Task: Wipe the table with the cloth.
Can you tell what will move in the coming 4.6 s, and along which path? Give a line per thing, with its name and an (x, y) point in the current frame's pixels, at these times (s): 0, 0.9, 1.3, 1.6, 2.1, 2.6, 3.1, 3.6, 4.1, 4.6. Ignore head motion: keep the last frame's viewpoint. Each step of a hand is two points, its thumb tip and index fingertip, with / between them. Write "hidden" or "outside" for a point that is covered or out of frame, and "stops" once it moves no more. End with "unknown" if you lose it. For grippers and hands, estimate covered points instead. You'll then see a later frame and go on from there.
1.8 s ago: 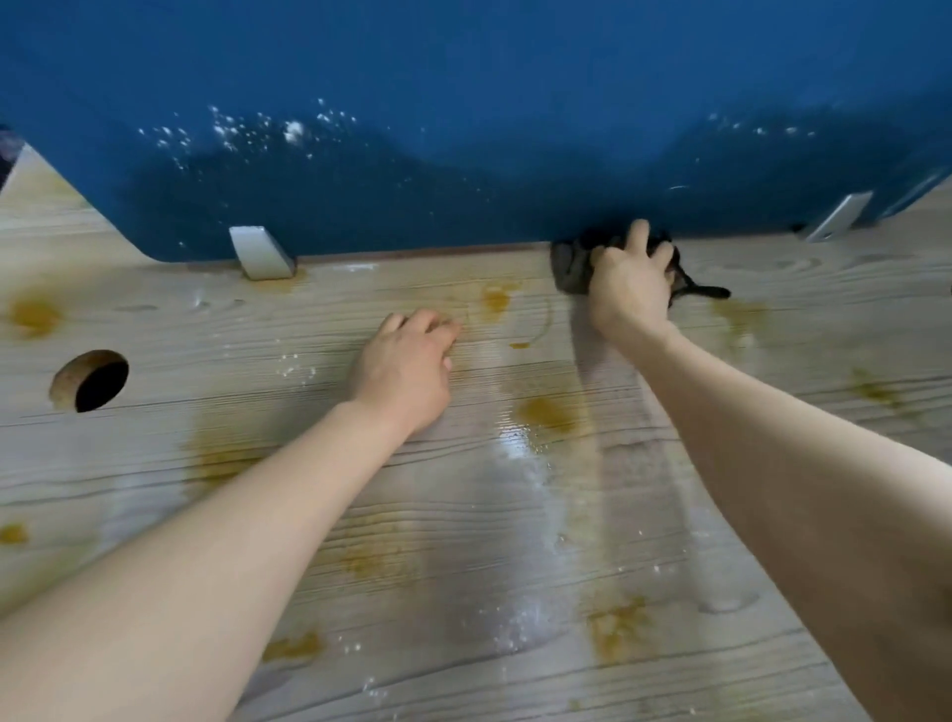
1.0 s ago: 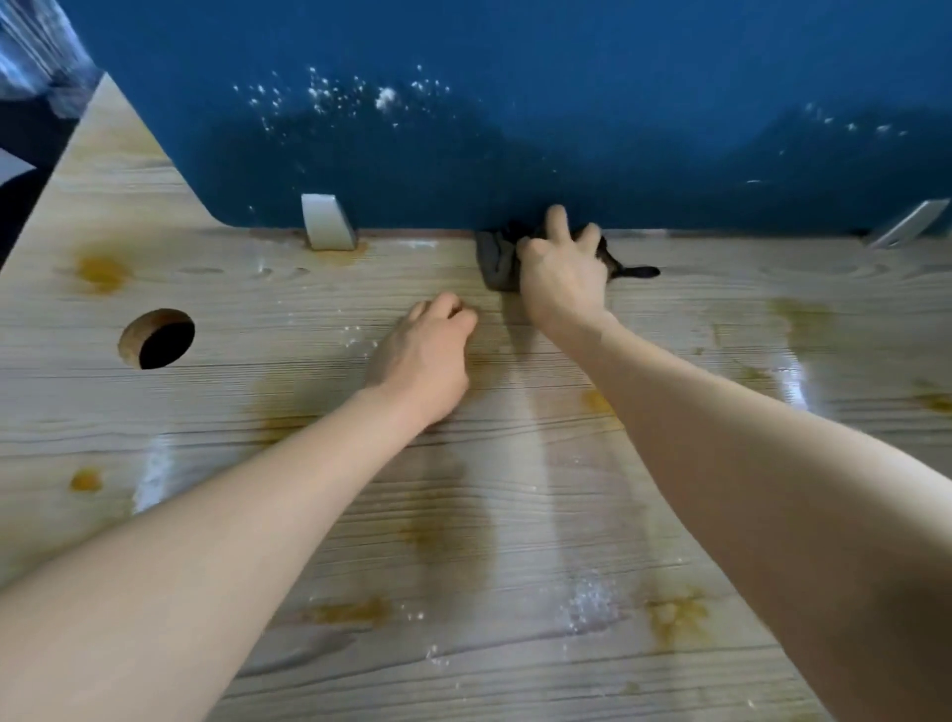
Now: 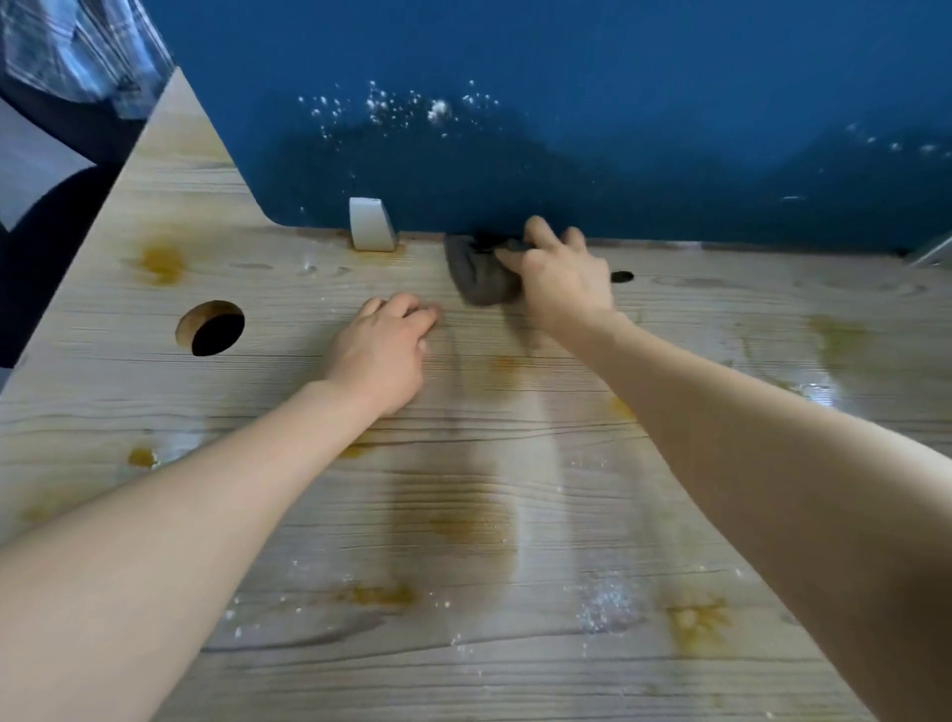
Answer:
dark brown cleaning cloth: (503, 268) (457, 255) (453, 257) (445, 258) (523, 252) (449, 257) (460, 275) (461, 272) (450, 255) (334, 261)
left hand: (420, 328)/(438, 293) (331, 329)/(351, 292) (329, 328)/(349, 293) (330, 329)/(351, 292) (333, 329)/(351, 290) (331, 329)/(350, 296) (327, 329)/(349, 293) (324, 326)/(347, 290) (298, 313)/(322, 283) (175, 325)/(193, 287)
right hand: (537, 268)/(510, 251) (424, 288)/(432, 273) (451, 292)/(427, 272) (445, 291)/(427, 281) (520, 271)/(515, 253) (472, 278)/(445, 267) (452, 301)/(435, 294) (454, 295)/(437, 278) (452, 279)/(445, 260) (317, 291)/(311, 264)

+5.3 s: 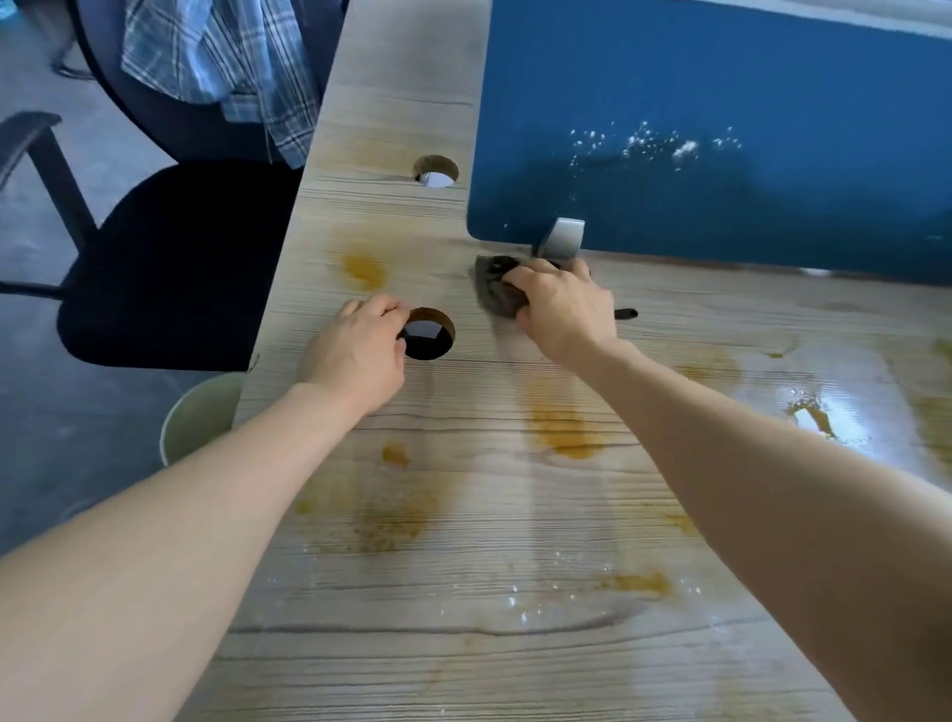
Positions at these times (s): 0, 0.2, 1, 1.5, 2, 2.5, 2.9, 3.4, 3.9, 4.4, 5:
dark brown cleaning cloth: (513, 284) (555, 237) (561, 274) (591, 277) (520, 271) (485, 270) (421, 251) (391, 195) (373, 187) (348, 206) (422, 183)
left hand: (401, 329)/(405, 294) (401, 330)/(405, 295) (400, 330)/(405, 296) (400, 331)/(406, 295) (400, 331)/(404, 297) (377, 316)/(390, 290) (307, 319)/(321, 286) (301, 321)/(325, 288) (299, 325)/(326, 297) (298, 325)/(325, 294) (295, 324)/(325, 289)
right hand: (533, 297)/(510, 274) (579, 256)/(570, 225) (562, 290)/(565, 282) (601, 297)/(586, 286) (528, 296)/(530, 246) (510, 287)/(490, 257) (431, 288)/(428, 240) (408, 242)/(380, 186) (391, 221)/(355, 179) (372, 239)/(331, 199) (437, 222)/(421, 170)

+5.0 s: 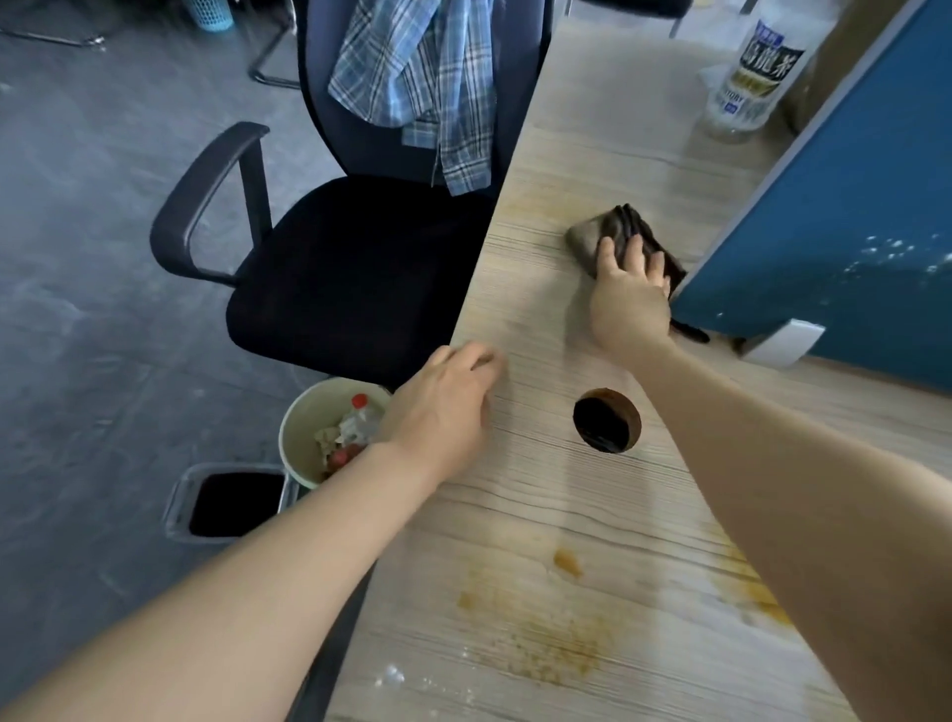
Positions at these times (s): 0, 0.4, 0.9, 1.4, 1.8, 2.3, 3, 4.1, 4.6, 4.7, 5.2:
dark brown cleaning cloth: (619, 247) (584, 263) (497, 346) (483, 385) (493, 385) (543, 446) (687, 449) (710, 537) outside outside hidden
left hand: (474, 384)/(506, 349) (479, 382)/(507, 351) (449, 427)/(464, 400) (430, 481)/(461, 437) (428, 485)/(455, 445) (441, 483)/(458, 472) (537, 501)/(570, 430) (554, 521)/(581, 458) outside outside unknown
right hand: (628, 291)/(619, 233) (613, 304)/(572, 247) (511, 384)/(461, 338) (486, 439)/(448, 378) (507, 435)/(463, 375) (564, 505)/(516, 434) (725, 502)/(679, 423) (757, 583)/(685, 521) outside outside unknown

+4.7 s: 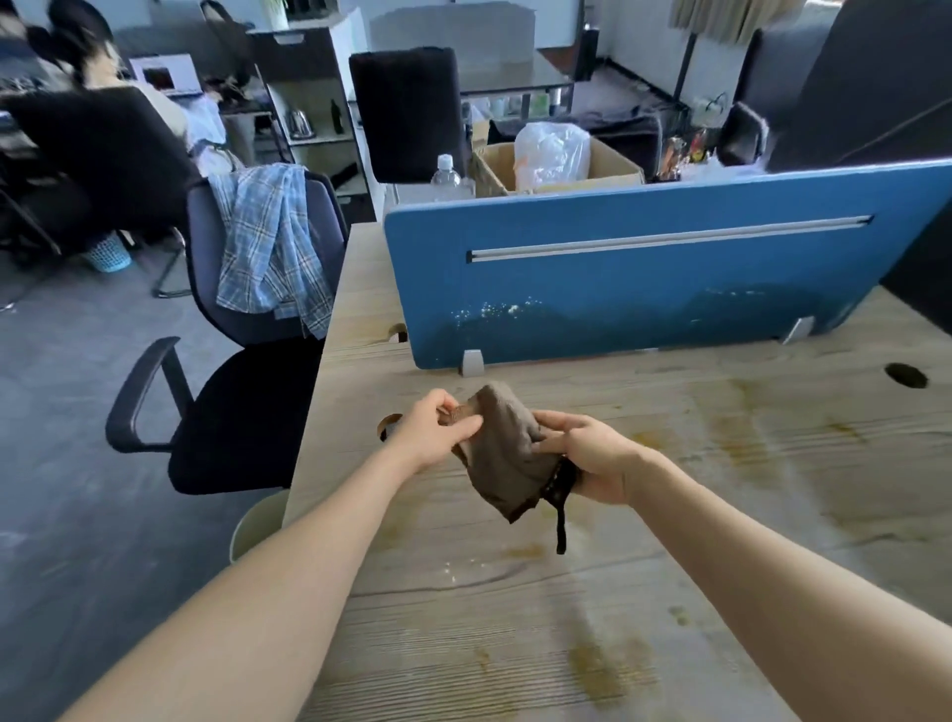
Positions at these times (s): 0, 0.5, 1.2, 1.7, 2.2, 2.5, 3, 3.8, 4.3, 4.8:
dark brown cleaning cloth: (509, 451) (670, 425) (715, 408) (630, 387) (577, 331) (564, 322) (470, 315) (446, 334) (466, 361) (483, 357)
left hand: (482, 419)/(465, 414) (642, 335)/(657, 355) (699, 370)/(691, 389) (609, 354)/(602, 359) (452, 333)/(430, 327) (423, 340)/(400, 324) (411, 337)/(406, 318) (405, 339)/(405, 321) (406, 344)/(408, 324) (408, 348)/(405, 326)
right hand: (525, 449)/(502, 427) (689, 380)/(669, 373) (737, 370)/(728, 374) (627, 375)/(623, 370) (568, 329)/(583, 322) (555, 317)/(569, 310) (479, 340)/(476, 324) (465, 337)/(454, 328) (441, 374)/(447, 384) (470, 385)/(469, 385)

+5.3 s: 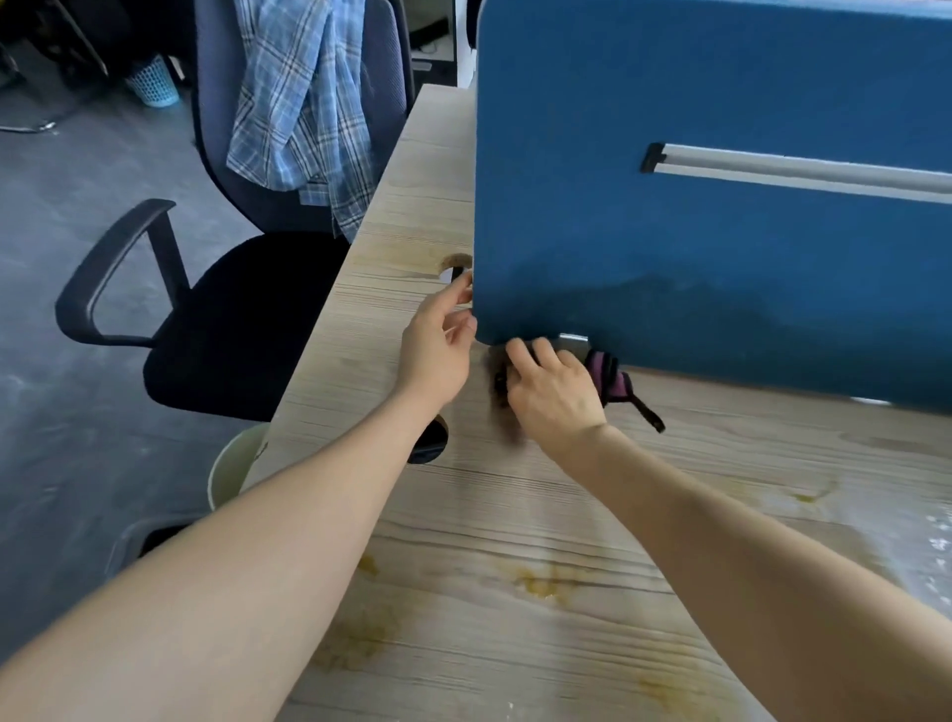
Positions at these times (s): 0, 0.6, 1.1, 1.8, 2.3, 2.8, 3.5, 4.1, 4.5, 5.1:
dark brown cleaning cloth: (562, 375) (526, 385) (549, 398) (699, 416) (743, 342) (669, 302) (732, 314) (724, 339) (886, 373) outside
left hand: (467, 319)/(469, 270) (465, 321)/(467, 268) (468, 327)/(464, 272) (490, 330)/(470, 274) (557, 372)/(578, 333) (552, 383)/(572, 332) (562, 392)/(578, 339) (564, 392)/(579, 338) (600, 398)/(608, 342) (783, 430)/(809, 375)
right hand: (548, 425)/(543, 407) (518, 383)/(497, 342) (545, 392)/(535, 360) (700, 413)/(677, 383) (713, 402)/(723, 411) (651, 357)/(643, 355) (722, 356)/(687, 346) (721, 390)/(695, 375) (863, 415)/(841, 401) outside/(932, 411)

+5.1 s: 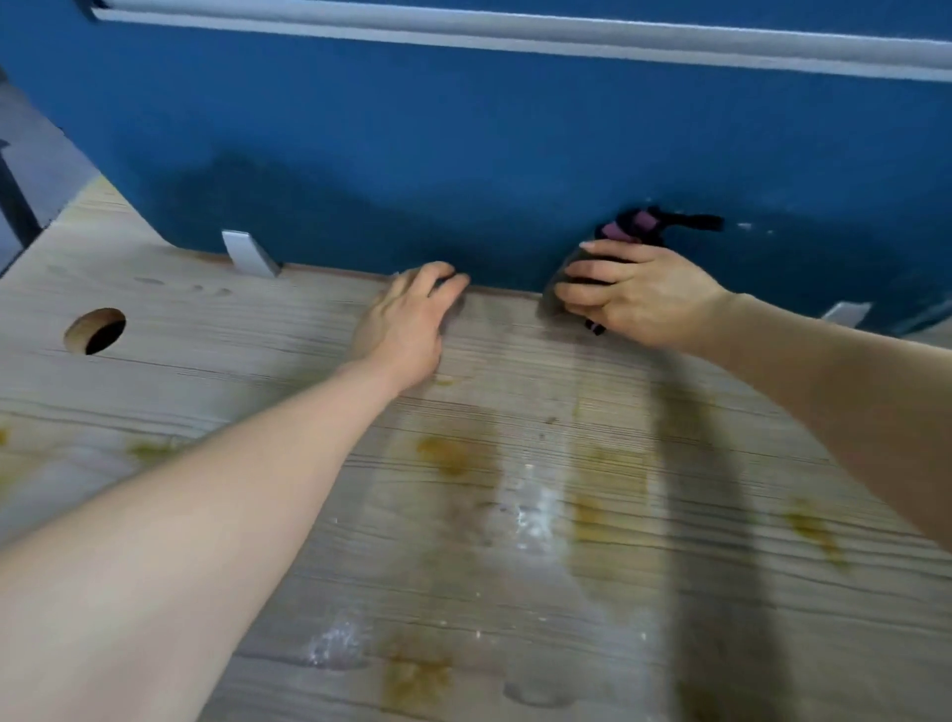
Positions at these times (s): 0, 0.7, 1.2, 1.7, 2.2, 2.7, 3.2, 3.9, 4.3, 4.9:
dark brown cleaning cloth: (602, 258) (742, 251) (797, 246) (867, 256) (822, 262) (928, 276) (934, 337) (893, 376) (902, 380) (886, 383)
left hand: (432, 319)/(462, 266) (485, 326)/(517, 265) (516, 323)/(549, 258) (548, 330)/(586, 268) (592, 337)/(634, 278) (684, 344)/(727, 291) (730, 356)/(775, 305) (753, 368)/(774, 333) (752, 368)/(765, 340) (754, 374)/(765, 342)
right hand: (597, 304)/(588, 301) (703, 278)/(681, 273) (772, 258)/(727, 246) (838, 272)/(788, 259) (796, 284)/(764, 289) (912, 267)/(864, 265) outside/(932, 303) (894, 364)/(874, 335) (912, 380)/(893, 351) (914, 389)/(878, 342)

